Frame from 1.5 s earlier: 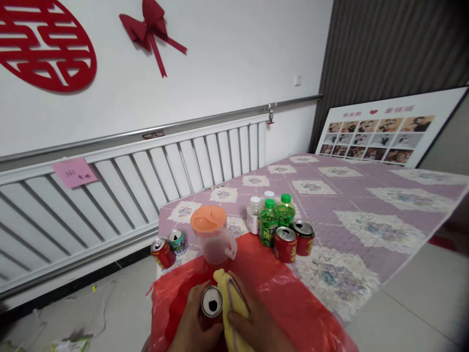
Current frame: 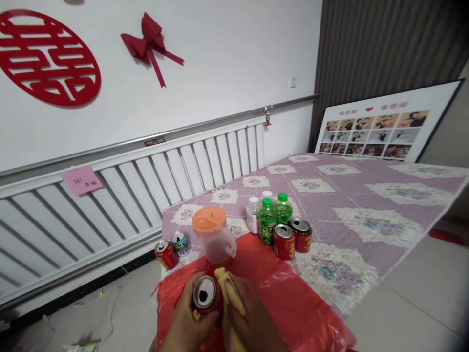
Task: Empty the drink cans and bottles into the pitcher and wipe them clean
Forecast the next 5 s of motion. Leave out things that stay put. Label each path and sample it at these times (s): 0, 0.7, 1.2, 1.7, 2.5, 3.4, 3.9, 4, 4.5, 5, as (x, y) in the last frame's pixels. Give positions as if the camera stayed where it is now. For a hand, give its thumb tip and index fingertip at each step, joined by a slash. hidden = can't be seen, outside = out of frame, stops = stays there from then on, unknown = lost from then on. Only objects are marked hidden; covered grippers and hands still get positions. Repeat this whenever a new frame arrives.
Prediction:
red drink can: (206, 297) (205, 301) (202, 297) (200, 296) (199, 293) (198, 297) (202, 299) (204, 303) (198, 294) (203, 308)
yellow cloth: (232, 308) (232, 312) (234, 309) (228, 308) (231, 313) (223, 312) (228, 311) (228, 308) (230, 316) (231, 312)
left hand: (208, 313)/(204, 276) (202, 322)/(204, 277) (203, 316)/(201, 274) (205, 306)/(199, 274) (199, 308)/(194, 271) (201, 311)/(196, 277) (200, 319)/(199, 278) (205, 322)/(205, 280) (197, 307)/(192, 272) (200, 330)/(201, 284)
right hand: (232, 303)/(225, 276) (232, 308)/(222, 279) (234, 305)/(226, 277) (229, 306)/(225, 276) (228, 297)/(223, 274) (225, 314)/(220, 278) (230, 311)/(223, 278) (231, 311)/(224, 276) (229, 310)/(222, 279) (229, 303)/(224, 274)

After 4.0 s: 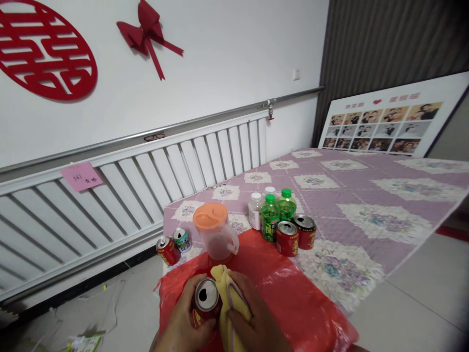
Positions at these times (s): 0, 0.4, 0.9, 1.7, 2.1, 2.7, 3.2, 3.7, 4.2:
red drink can: (207, 300) (200, 291) (205, 305) (203, 293) (203, 294) (204, 301) (203, 302) (200, 298) (200, 302)
yellow cloth: (231, 306) (232, 313) (233, 309) (238, 313) (236, 313) (232, 311) (228, 310) (244, 314) (237, 324)
left hand: (207, 319)/(207, 277) (199, 305)/(193, 269) (203, 327)/(203, 281) (197, 309)/(191, 266) (202, 303)/(191, 266) (201, 321)/(201, 278) (203, 319)/(203, 278) (194, 312)/(193, 274) (196, 318)/(197, 277)
right hand: (234, 309)/(226, 273) (232, 307)/(225, 276) (232, 301)/(227, 271) (236, 290)/(231, 269) (232, 297)/(231, 270) (232, 302)/(226, 273) (229, 307)/(224, 275) (242, 288)/(239, 265) (232, 303)/(234, 276)

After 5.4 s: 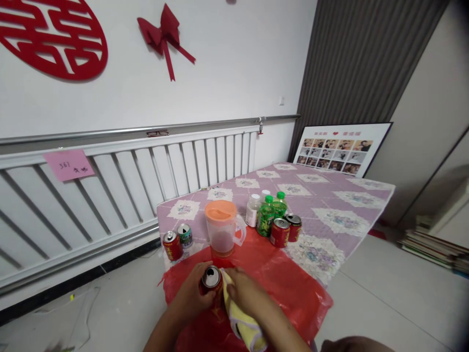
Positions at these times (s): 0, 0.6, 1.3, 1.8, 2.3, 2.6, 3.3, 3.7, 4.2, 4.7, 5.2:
yellow cloth: (241, 315) (239, 317) (240, 316) (239, 316) (238, 313) (236, 316) (233, 305) (234, 312) (232, 310) stops
left hand: (208, 293)/(215, 263) (207, 293)/(214, 261) (213, 284)/(212, 264) (210, 286)/(213, 261) (208, 288)/(216, 260) (208, 286)/(211, 257) (210, 280)/(209, 259) (208, 282)/(211, 259) stops
right hand: (232, 286)/(221, 274) (230, 285)/(222, 277) (231, 286)/(222, 270) (230, 286)/(223, 281) (228, 280)/(220, 271) (226, 282)/(222, 279) (226, 277)/(217, 257) (227, 282)/(219, 273) (225, 278)/(217, 270) (225, 279)/(218, 268) (225, 273)/(217, 261)

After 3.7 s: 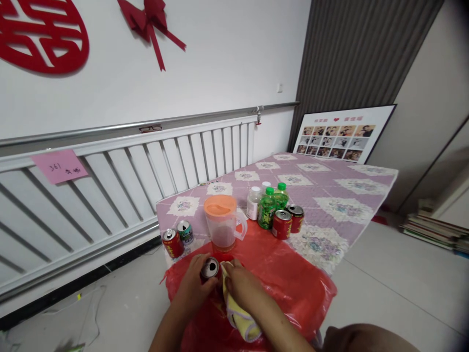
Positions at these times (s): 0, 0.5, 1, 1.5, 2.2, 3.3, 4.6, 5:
yellow cloth: (238, 308) (236, 305) (235, 304) (236, 302) (237, 306) (234, 296) (239, 318) (237, 322)
right hand: (229, 278)/(221, 269) (227, 274)/(219, 266) (228, 275)/(220, 264) (227, 269)/(218, 257) (230, 275)/(222, 265) (226, 267)/(218, 251) (232, 284)/(224, 277) (235, 295)/(225, 279)

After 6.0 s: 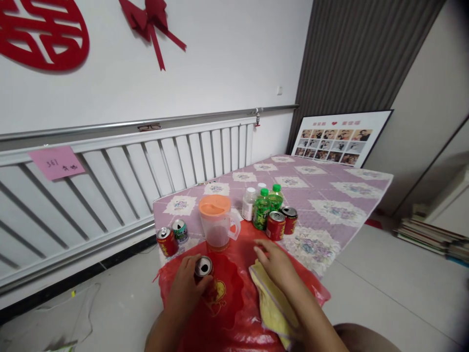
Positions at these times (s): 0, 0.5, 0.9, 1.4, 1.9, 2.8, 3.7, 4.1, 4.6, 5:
red drink can: (204, 273) (203, 272) (204, 273) (204, 274) (202, 273) (204, 272) (205, 275) (248, 264) (313, 241) (315, 232)
yellow cloth: (272, 305) (272, 305) (272, 305) (272, 305) (272, 305) (272, 305) (272, 305) (272, 305) (257, 282) (255, 280)
left hand: (205, 274)/(202, 257) (205, 277)/(201, 257) (207, 280)/(196, 253) (209, 282)/(196, 255) (209, 283)/(194, 254) (210, 280)/(199, 258) (212, 279)/(203, 257) (253, 273)/(241, 244) (297, 293)/(291, 269) (297, 298)/(296, 282)
right hand: (255, 247)/(251, 243) (254, 235)/(251, 235) (245, 239)/(244, 238) (242, 242)/(240, 241) (240, 244)/(239, 242) (238, 244)/(237, 244) (232, 284)/(227, 256) (250, 287)/(245, 250) (305, 245)/(313, 235) (307, 237)/(315, 229)

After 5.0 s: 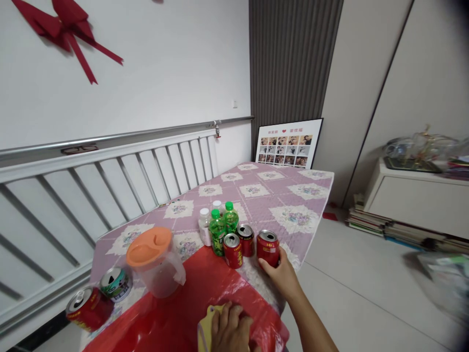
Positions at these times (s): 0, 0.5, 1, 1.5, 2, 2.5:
right hand: (261, 257)/(269, 244) (260, 259)/(271, 245) (264, 266)/(274, 244) stops

